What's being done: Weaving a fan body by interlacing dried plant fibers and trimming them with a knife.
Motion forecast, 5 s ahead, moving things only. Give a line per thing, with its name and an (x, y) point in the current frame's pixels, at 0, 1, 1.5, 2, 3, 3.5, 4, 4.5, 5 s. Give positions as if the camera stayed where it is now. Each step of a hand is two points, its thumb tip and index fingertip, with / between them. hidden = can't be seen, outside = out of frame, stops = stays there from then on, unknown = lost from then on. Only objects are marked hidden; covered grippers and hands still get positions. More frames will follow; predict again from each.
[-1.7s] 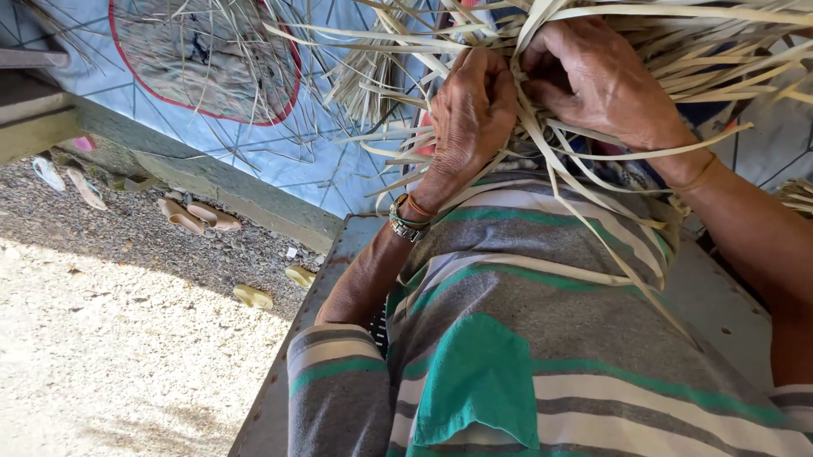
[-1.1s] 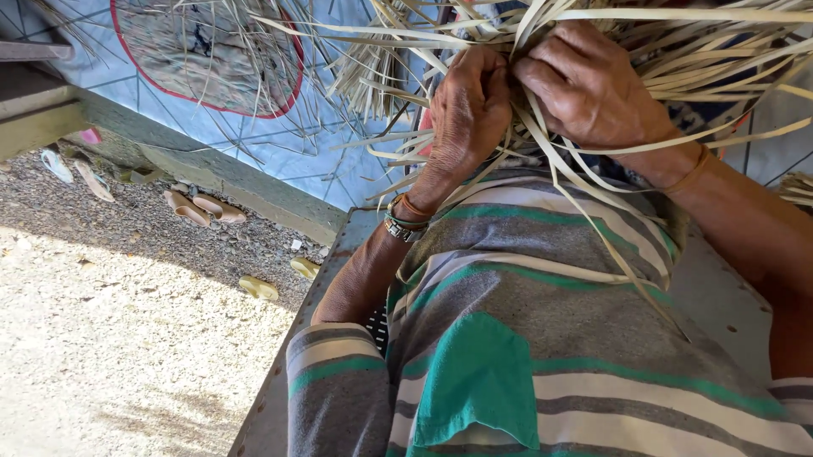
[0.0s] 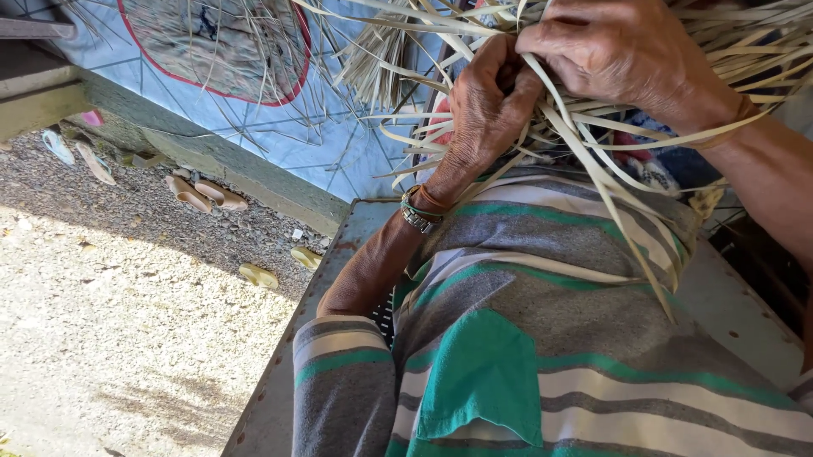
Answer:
partly woven straw fan with long loose fibers: (565, 48) (575, 41) (578, 43) (577, 42) (576, 42) (580, 35) (592, 34) (587, 42) (575, 43)
left hand: (527, 78)/(527, 62) (533, 65)/(530, 61) (534, 69)/(530, 72) (534, 73)/(529, 73) (521, 60)/(510, 72) (534, 68)/(523, 63) (546, 44)/(522, 72) (530, 57)/(509, 74) (513, 72)/(520, 60)
right hand: (549, 43)/(532, 44) (544, 54)/(539, 29) (529, 44)/(530, 34) (533, 52)/(547, 44) (766, 244)/(770, 235) (550, 61)/(540, 35) (507, 221)/(510, 217) (562, 74)/(559, 57) (520, 64)/(524, 37)

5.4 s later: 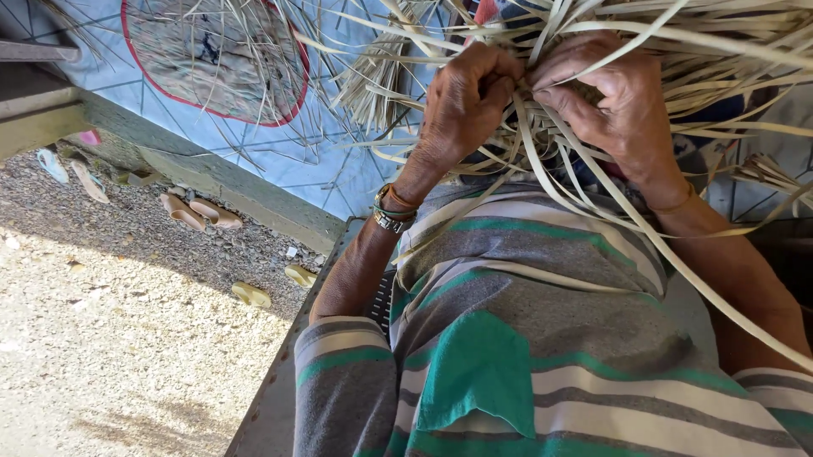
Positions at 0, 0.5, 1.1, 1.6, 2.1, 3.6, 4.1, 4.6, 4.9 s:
partly woven straw fan with long loose fibers: (565, 66) (573, 66) (579, 72) (574, 75) (573, 73) (578, 73) (565, 66) (560, 63) (550, 59)
left hand: (505, 84)/(517, 74) (525, 81)/(519, 87) (547, 88)/(541, 82) (524, 91)/(523, 82) (538, 94)/(528, 71) (528, 70)/(521, 93) (512, 65)/(512, 92) (513, 86)/(511, 88) (509, 83)/(504, 76)
right hand: (533, 99)/(536, 87) (538, 120)/(539, 109) (559, 87)/(550, 82) (566, 46)/(559, 49) (535, 69)/(553, 58) (566, 110)/(566, 94) (758, 127)/(765, 97) (531, 86)/(531, 72) (522, 81)/(518, 49)

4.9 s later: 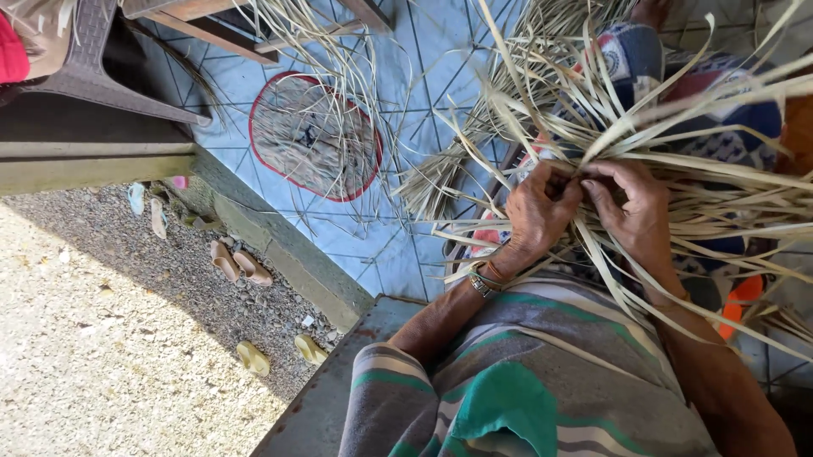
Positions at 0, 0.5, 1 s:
left hand: (572, 187)/(569, 182) (574, 182)/(567, 178) (574, 170)/(564, 187)
right hand: (585, 187)/(586, 165) (582, 192)/(589, 185) (581, 191)/(588, 177)

